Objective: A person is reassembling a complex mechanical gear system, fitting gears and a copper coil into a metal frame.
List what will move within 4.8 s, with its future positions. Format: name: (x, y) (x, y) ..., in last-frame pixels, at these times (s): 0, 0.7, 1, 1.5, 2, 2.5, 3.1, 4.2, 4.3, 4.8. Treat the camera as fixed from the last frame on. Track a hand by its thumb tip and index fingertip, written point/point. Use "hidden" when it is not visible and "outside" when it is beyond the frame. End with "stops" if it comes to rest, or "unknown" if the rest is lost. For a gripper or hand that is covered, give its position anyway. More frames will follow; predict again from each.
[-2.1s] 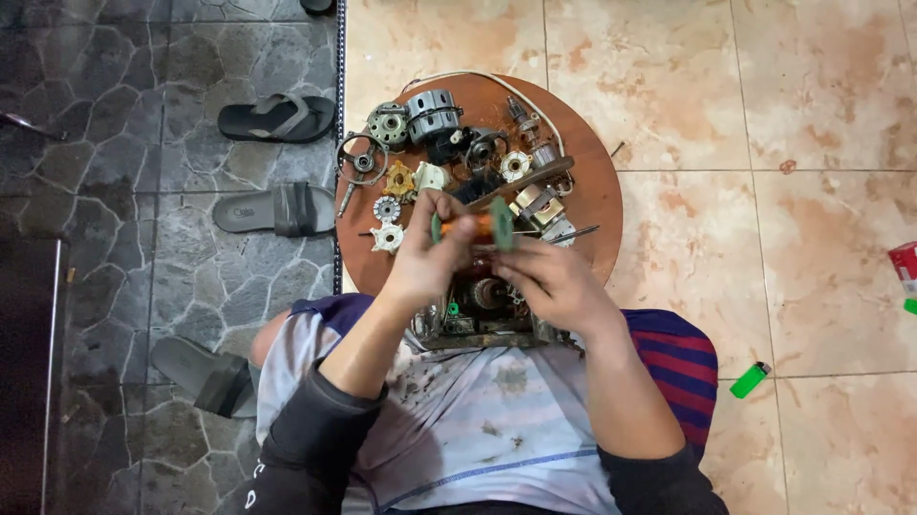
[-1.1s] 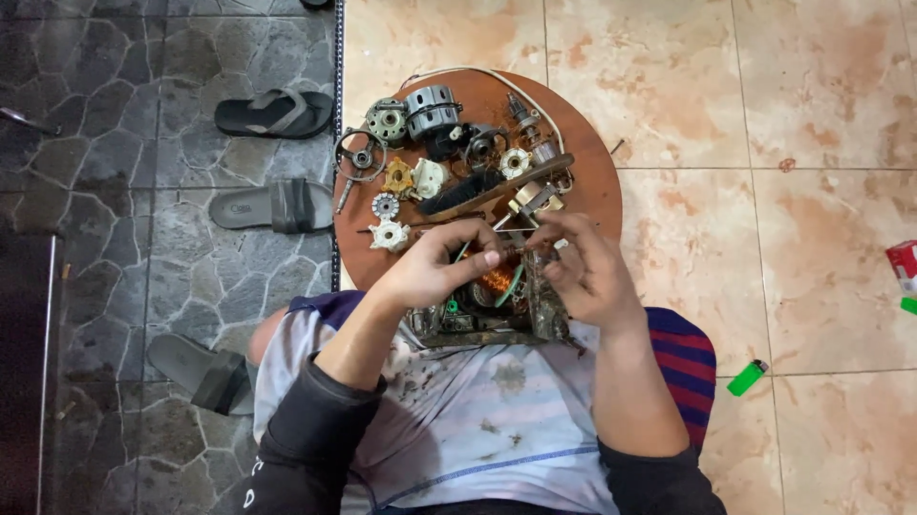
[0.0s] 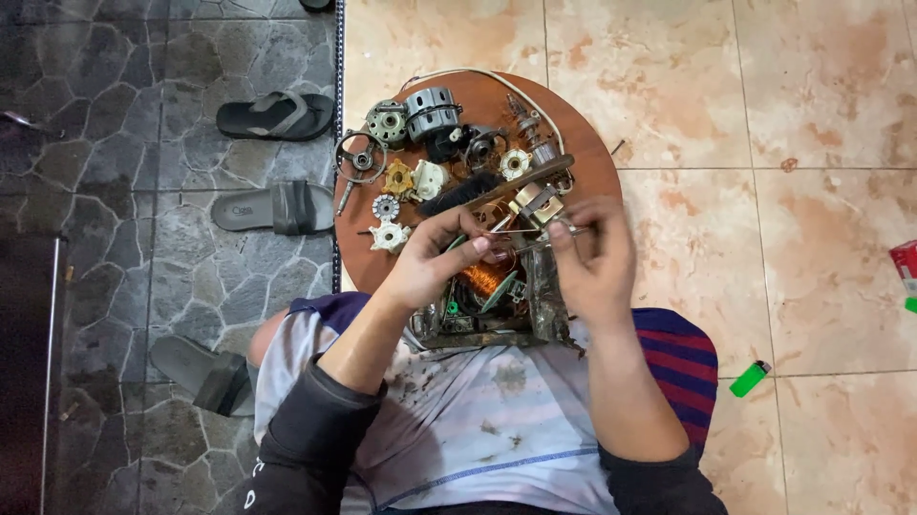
green spool of copper wire: (481, 278) (474, 280) (466, 276) (471, 271) (490, 293) (490, 290) (493, 286) (490, 305) (494, 305) (498, 280)
left hand: (487, 245)/(488, 245) (474, 243)/(483, 245) (461, 234)/(473, 236) (473, 233)/(486, 239) (497, 258)/(506, 268) (495, 255)/(505, 263) (492, 247)/(500, 263) (502, 265)/(505, 288) (506, 269)/(506, 291) (498, 243)/(500, 257)
right hand: (551, 223)/(571, 223) (548, 217)/(548, 197) (586, 200)/(598, 182) (602, 231)/(604, 186) (531, 248)/(527, 242) (521, 242)/(527, 247) (527, 245)/(535, 248) (520, 251)/(517, 258) (516, 254)/(514, 257) (519, 243)/(505, 241)

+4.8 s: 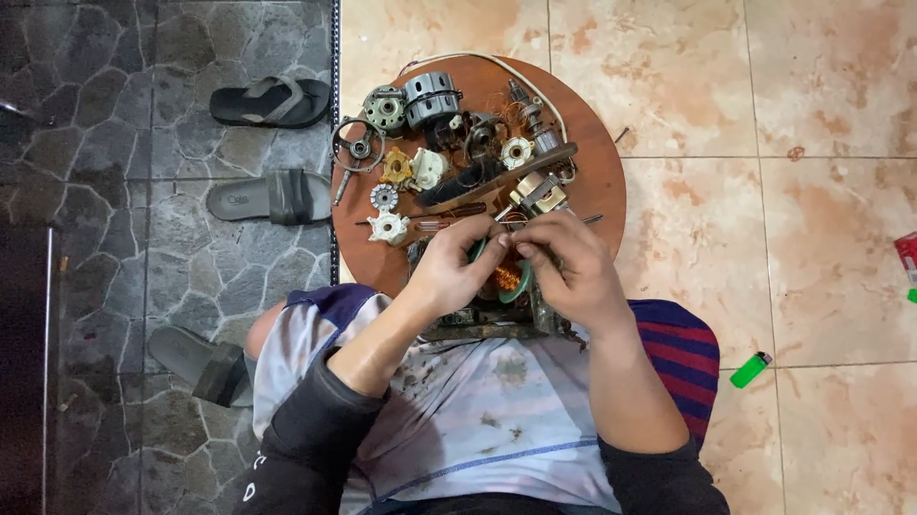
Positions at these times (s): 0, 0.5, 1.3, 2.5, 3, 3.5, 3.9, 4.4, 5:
green spool of copper wire: (502, 273) (502, 268) (504, 263) (510, 273) (502, 279) (469, 272) (424, 229) (407, 195) (396, 185)
left hand: (503, 235)/(504, 249) (502, 233)/(503, 243) (510, 240)/(509, 243) (515, 248)/(509, 255) (499, 240)/(512, 252) (464, 223)/(474, 241) (408, 179)/(414, 197) (380, 161)/(391, 177) (367, 155)/(381, 156)
right hand: (525, 236)/(511, 234) (519, 240)/(511, 232) (531, 233)/(525, 238) (560, 212)/(544, 225) (546, 249)/(524, 241) (547, 220)/(541, 207) (648, 197)/(638, 186) (799, 192)/(771, 195) (764, 206)/(770, 194)

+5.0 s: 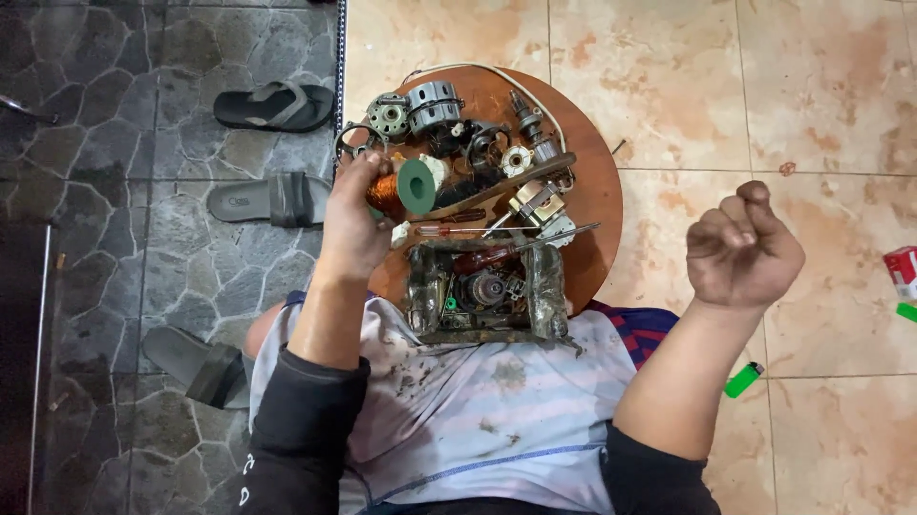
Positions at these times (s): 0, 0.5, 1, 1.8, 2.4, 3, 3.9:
green spool of copper wire: (397, 189) (397, 213) (403, 207) (404, 210) (399, 209) (380, 200) (358, 181)
left hand: (369, 159)/(382, 161) (386, 170)/(392, 178) (386, 168)/(391, 184) (390, 171)/(397, 177) (388, 167)/(397, 171) (364, 165)/(379, 160) (335, 155)/(346, 160)
right hand: (755, 209)/(760, 197) (792, 200)/(792, 175) (634, 279)/(615, 289) (641, 190)/(750, 146) (825, 213)/(800, 232) (649, 231)/(624, 262) (683, 269)/(685, 286)

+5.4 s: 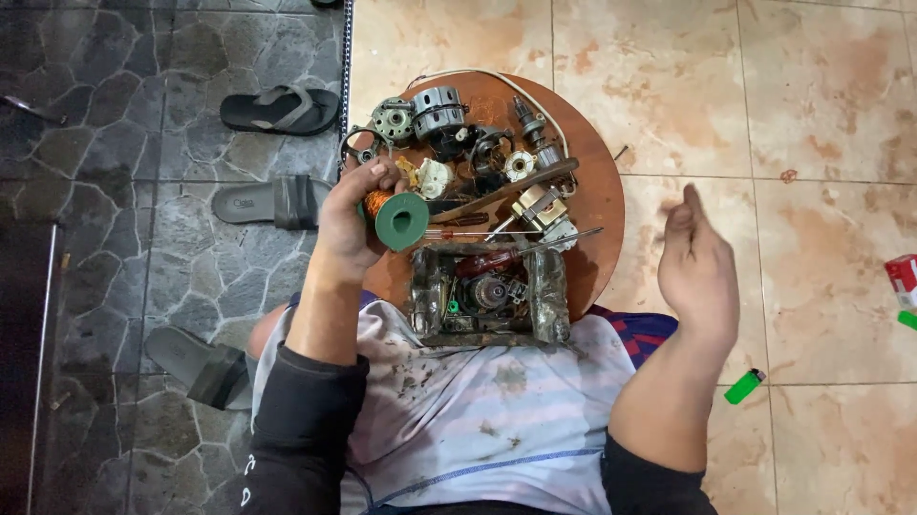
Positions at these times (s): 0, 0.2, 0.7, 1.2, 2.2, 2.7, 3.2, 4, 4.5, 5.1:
green spool of copper wire: (390, 213) (390, 201) (389, 210) (396, 224) (396, 229) (415, 237) (433, 245) (489, 278) (489, 283) (485, 297)
left hand: (373, 167)/(377, 183) (369, 160)/(370, 175) (380, 167)/(389, 164) (388, 178)/(387, 196) (387, 180)/(387, 198) (415, 198)/(424, 206) (437, 205)/(444, 218) (491, 238)/(499, 251) (492, 254)/(501, 242) (491, 274)/(496, 256)
right hand: (683, 203)/(685, 189) (632, 292)/(623, 267) (828, 266)/(819, 197) (745, 216)/(693, 165) (686, 201)/(676, 211) (662, 244)/(669, 216) (681, 282)/(667, 270) (529, 256)/(520, 225) (520, 243)/(510, 246) (523, 248)/(518, 245)

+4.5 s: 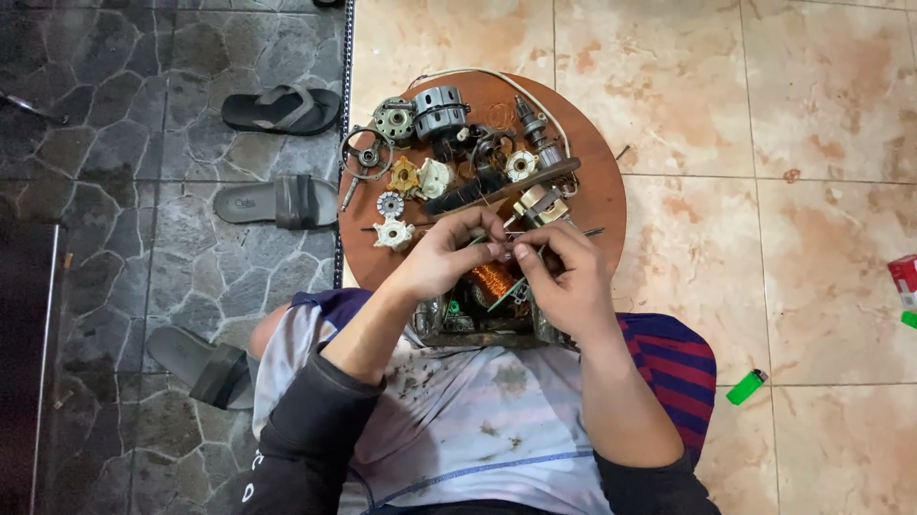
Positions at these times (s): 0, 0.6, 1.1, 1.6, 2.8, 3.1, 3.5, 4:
green spool of copper wire: (493, 279) (488, 293) (430, 258) (361, 192) (423, 212) (466, 259) (454, 236) (415, 199)
left hand: (496, 251)/(505, 239) (495, 270)/(500, 252) (431, 228)/(429, 205) (342, 169)/(334, 158) (411, 186)/(407, 176) (466, 242)/(487, 232) (447, 217)/(472, 202) (396, 184)/(416, 154)
right hand: (525, 240)/(515, 243) (527, 244)/(522, 241) (681, 190)/(687, 200) (768, 246)/(766, 244) (581, 262)/(580, 263) (551, 251)/(561, 244) (549, 237)/(548, 219) (552, 261)/(533, 232)

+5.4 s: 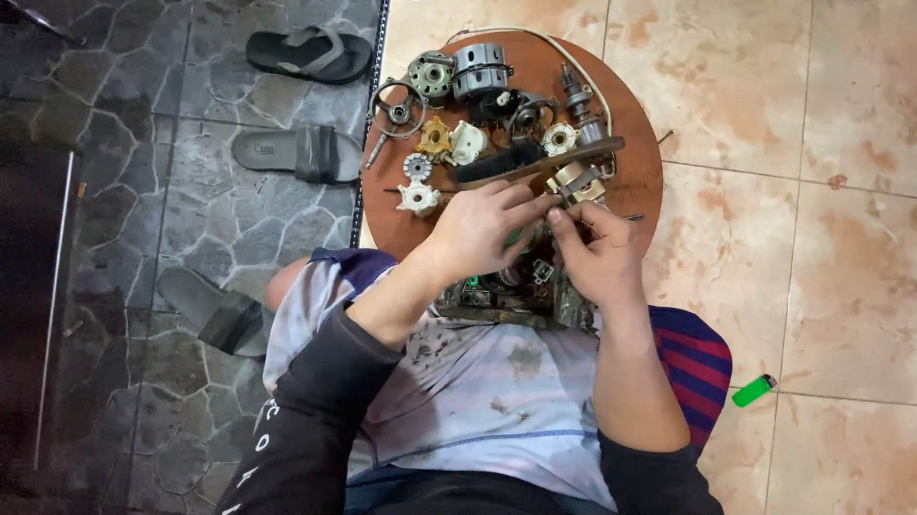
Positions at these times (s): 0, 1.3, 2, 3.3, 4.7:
green spool of copper wire: (513, 237) (513, 240) (515, 247) (465, 181) (527, 188)
left hand: (535, 218)/(553, 197) (534, 223)/(545, 211) (530, 210)/(529, 215) (452, 151)/(460, 116) (528, 203)/(508, 168)
right hand: (555, 214)/(556, 240) (544, 244)/(530, 229) (601, 202)/(577, 185) (707, 200)/(678, 200) (542, 216)/(531, 230)

